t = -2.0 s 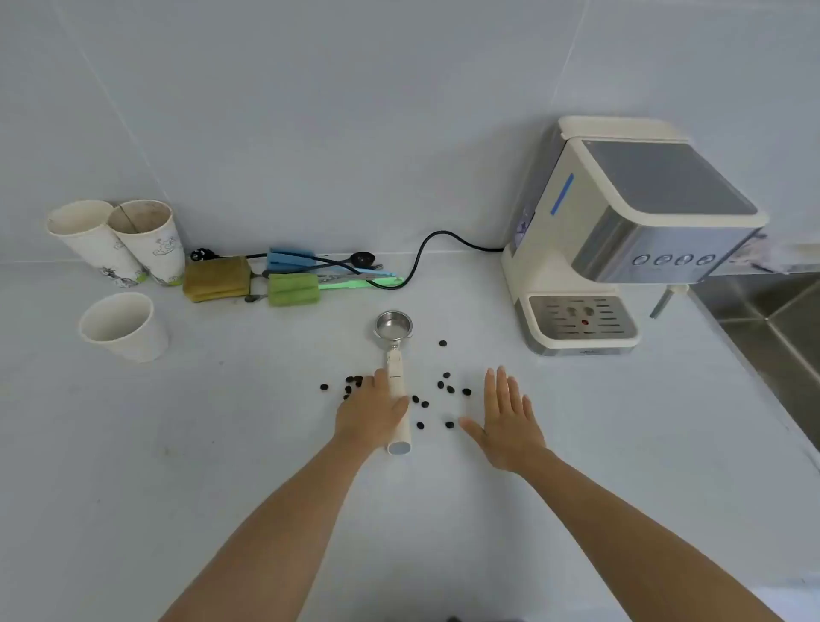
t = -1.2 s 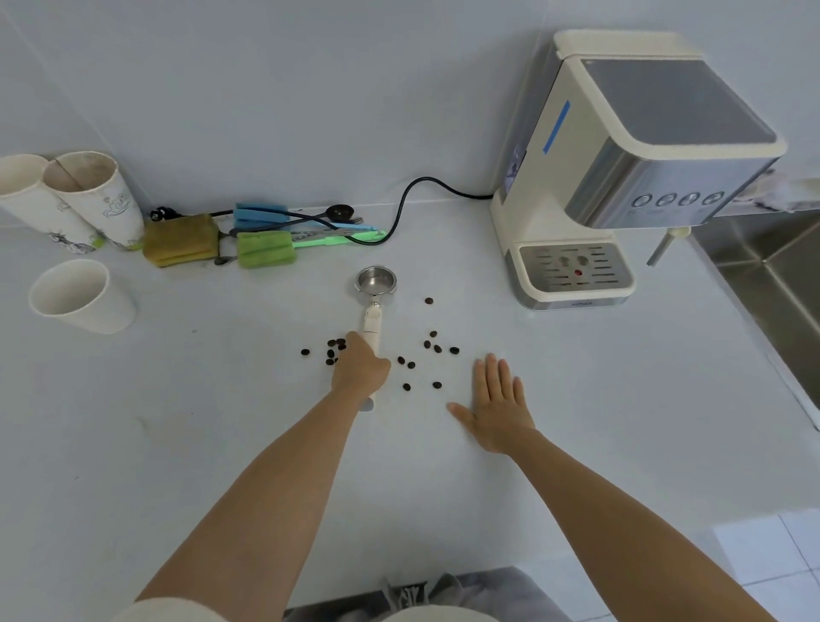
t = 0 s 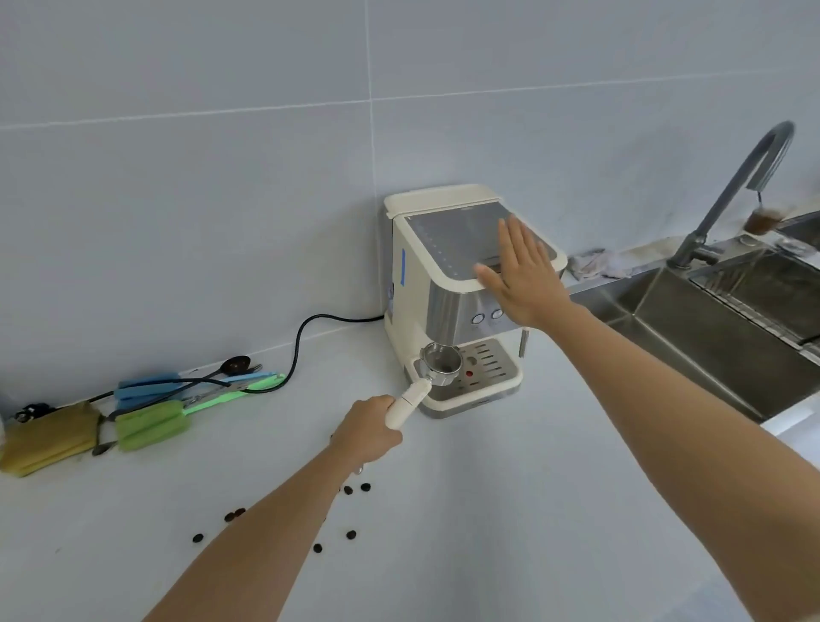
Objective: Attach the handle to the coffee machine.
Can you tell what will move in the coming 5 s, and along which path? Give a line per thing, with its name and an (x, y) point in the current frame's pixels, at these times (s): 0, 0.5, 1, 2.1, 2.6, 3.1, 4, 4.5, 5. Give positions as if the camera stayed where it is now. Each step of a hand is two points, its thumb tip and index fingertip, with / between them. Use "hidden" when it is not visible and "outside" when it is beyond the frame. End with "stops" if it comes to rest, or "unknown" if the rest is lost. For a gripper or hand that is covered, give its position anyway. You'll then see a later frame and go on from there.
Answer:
portafilter with cream handle: (413, 398) (435, 370) (431, 363) (419, 348) (432, 356) (465, 361) (482, 358) (434, 369) (482, 369)
left hand: (393, 433)/(394, 416) (425, 399)/(425, 386) (428, 387)/(430, 367) (413, 367)/(425, 357) (429, 376)/(432, 368) (473, 391)/(464, 367) (495, 385)/(472, 368) (458, 405)/(429, 379) (342, 449)/(324, 400)
right hand: (478, 264)/(503, 220) (469, 264)/(470, 243) (467, 264)/(469, 244) (470, 263)/(472, 249) (467, 265)/(470, 245) (458, 274)/(468, 243) (457, 281)/(464, 240) (396, 295)/(408, 250) (391, 338)/(398, 277)

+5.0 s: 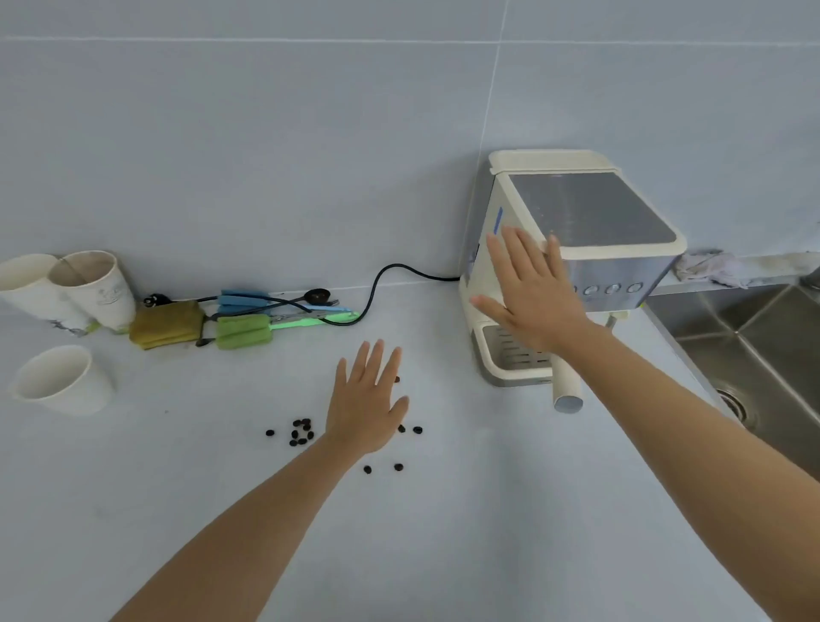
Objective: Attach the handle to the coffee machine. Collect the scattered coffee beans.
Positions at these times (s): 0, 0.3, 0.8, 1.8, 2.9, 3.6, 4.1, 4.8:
dark coffee beans: (336, 439) (336, 439) (336, 439) hidden (323, 447) (311, 451) hidden hidden
left hand: (404, 389)/(395, 341) (291, 426)/(272, 380) (278, 459)/(255, 418) (329, 465)/(319, 422) (305, 486)/(292, 437) (271, 473)/(280, 460) (248, 488)/(292, 484) (258, 493)/(304, 493)
right hand: (475, 292)/(493, 233) (372, 380)/(390, 320) (361, 447)/(388, 396) (326, 445)/(335, 409) (347, 436)/(357, 395) (312, 490)/(312, 427) (306, 449)/(316, 450) (318, 468)/(334, 472)

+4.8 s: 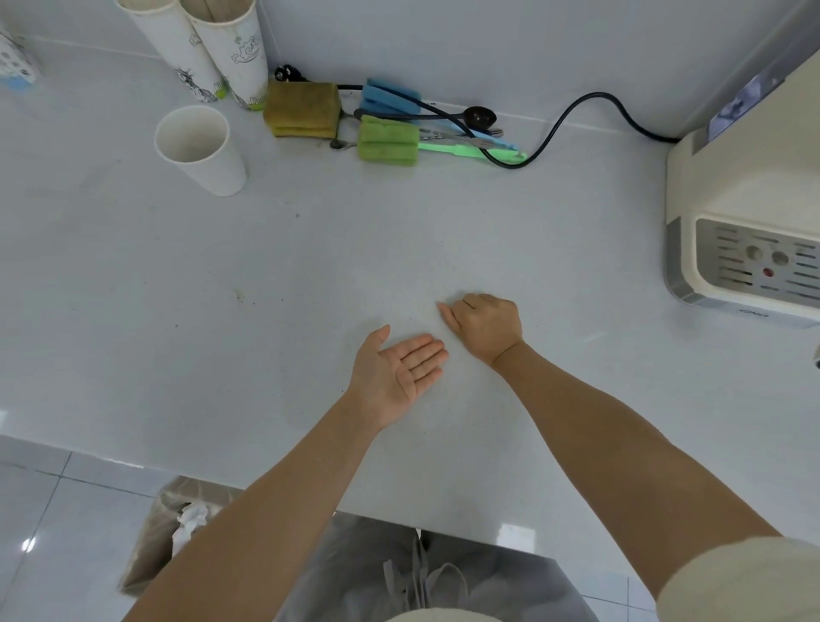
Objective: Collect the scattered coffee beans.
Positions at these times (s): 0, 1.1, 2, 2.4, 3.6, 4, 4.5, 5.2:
dark coffee beans: hidden hidden (393, 405) (394, 397) (415, 377) (420, 371) (448, 375) (435, 370)
left hand: (393, 329)/(433, 343) (469, 320)/(513, 321) (379, 378)/(418, 381) (384, 365)/(424, 372) (407, 348)/(446, 354) (412, 342)/(451, 350) (456, 351)/(471, 352) (431, 340)/(467, 349)
right hand: (447, 323)/(469, 333) (436, 308)/(470, 349) (459, 335)/(466, 312) (466, 327)/(482, 317) (473, 326)/(492, 340) (483, 324)/(502, 341) (439, 326)/(461, 360) (512, 363)/(507, 333)

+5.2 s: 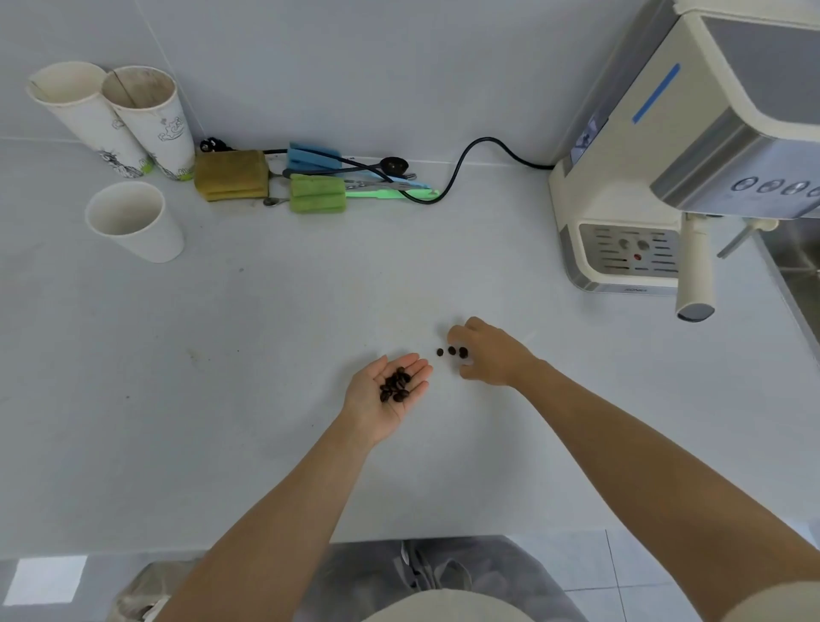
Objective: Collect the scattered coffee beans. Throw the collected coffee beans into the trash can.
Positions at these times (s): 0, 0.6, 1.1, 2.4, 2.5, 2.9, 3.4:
dark coffee beans: (396, 386) (387, 384) (390, 380) (375, 394) (358, 400) (278, 493) outside
left hand: (388, 360)/(421, 361) (380, 358)/(413, 359) (383, 355)/(416, 356) (371, 363)/(393, 360) (350, 371)/(375, 368) (248, 473)/(274, 445) outside
right hand: (462, 366)/(453, 342) (432, 360)/(438, 347) (444, 359)/(447, 356) (380, 371)/(370, 367) (361, 368)/(350, 362) (290, 444)/(261, 443) outside

